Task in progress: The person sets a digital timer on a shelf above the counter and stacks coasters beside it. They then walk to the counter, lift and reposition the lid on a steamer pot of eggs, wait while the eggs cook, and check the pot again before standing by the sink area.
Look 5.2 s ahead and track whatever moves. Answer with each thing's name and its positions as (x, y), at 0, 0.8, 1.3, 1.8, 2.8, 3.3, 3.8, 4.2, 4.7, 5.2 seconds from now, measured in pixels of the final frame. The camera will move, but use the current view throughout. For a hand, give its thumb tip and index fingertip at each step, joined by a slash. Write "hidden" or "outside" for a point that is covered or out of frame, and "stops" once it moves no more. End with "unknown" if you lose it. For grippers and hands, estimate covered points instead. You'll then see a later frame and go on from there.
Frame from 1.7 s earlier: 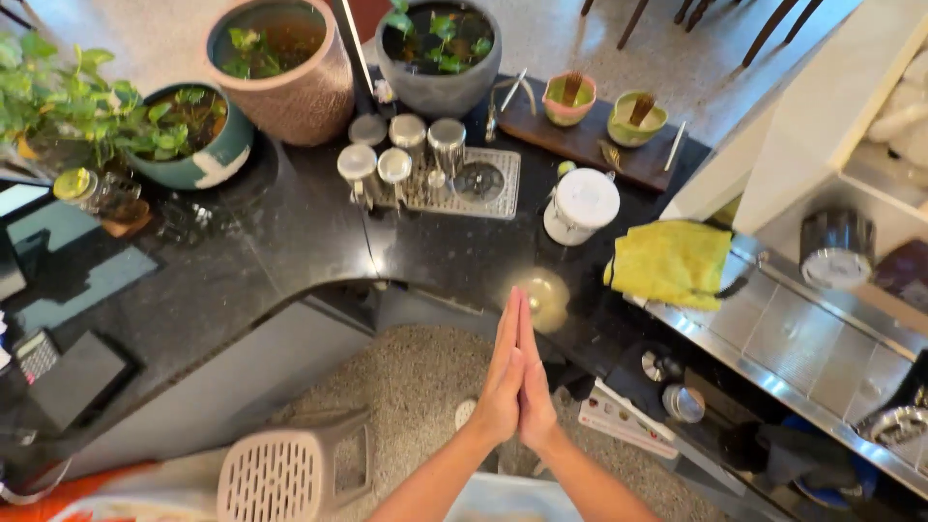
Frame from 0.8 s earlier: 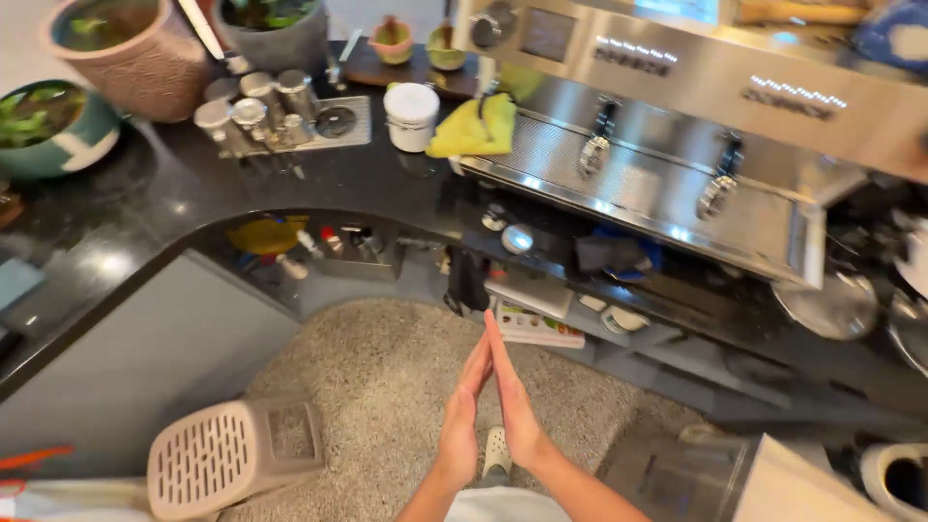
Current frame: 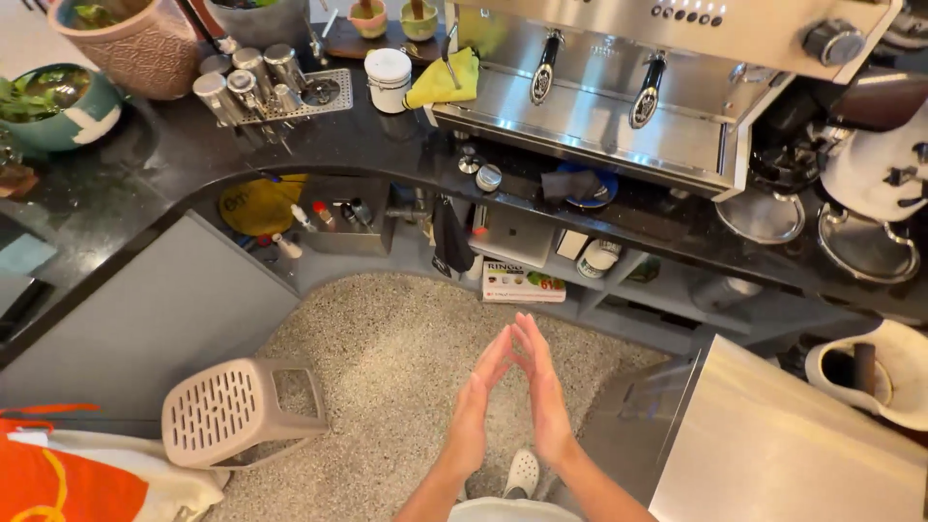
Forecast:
left hand: (471, 377)/(505, 333) (473, 402)/(496, 366) (464, 439)/(499, 409) (416, 518)/(448, 465) outside outside/(431, 513) outside outside outside outside
right hand: (549, 372)/(527, 317) (572, 378)/(537, 339) (523, 398)/(471, 399) (476, 443)/(429, 466) outside (456, 471)/(429, 500) outside outside outside outside

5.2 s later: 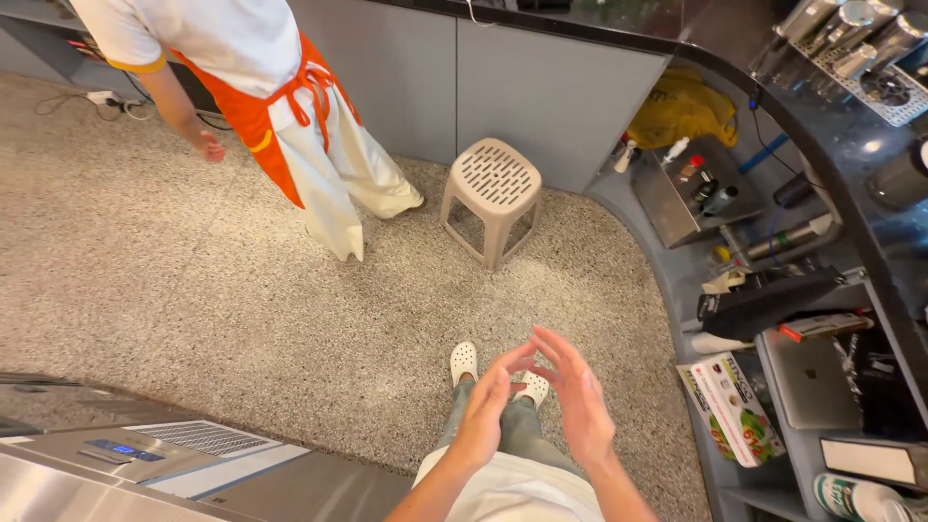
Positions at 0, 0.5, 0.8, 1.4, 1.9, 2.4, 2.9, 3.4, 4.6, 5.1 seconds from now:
left hand: (501, 369)/(530, 347) (532, 366)/(557, 336) (471, 321)/(477, 281) (570, 352)/(557, 296) (504, 321)/(497, 284) (286, 251)/(299, 217) (23, 232)/(86, 194) outside outside outside
right hand: (586, 374)/(546, 331) (551, 389)/(513, 334) (664, 357)/(638, 300) (578, 348)/(567, 300) (519, 321)/(503, 283) (311, 208)/(304, 187) (71, 152)/(63, 142) outside outside outside

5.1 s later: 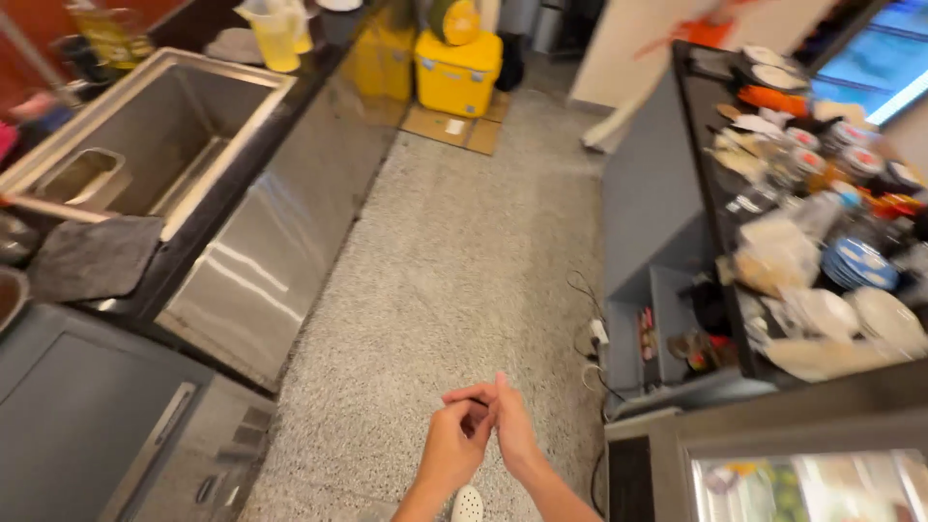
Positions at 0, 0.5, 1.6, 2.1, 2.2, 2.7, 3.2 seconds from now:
left hand: (490, 412)/(489, 415) (459, 330)/(459, 333) (490, 182)/(488, 183) (540, 132)/(535, 132) (544, 127)/(539, 128) (516, 77)/(512, 78) (500, 49)/(498, 51)
right hand: (501, 373)/(455, 399) (461, 285)/(427, 312) (504, 158)/(474, 166) (554, 104)/(526, 110) (558, 104)/(529, 109) (534, 63)/(510, 62) (517, 39)/(495, 39)

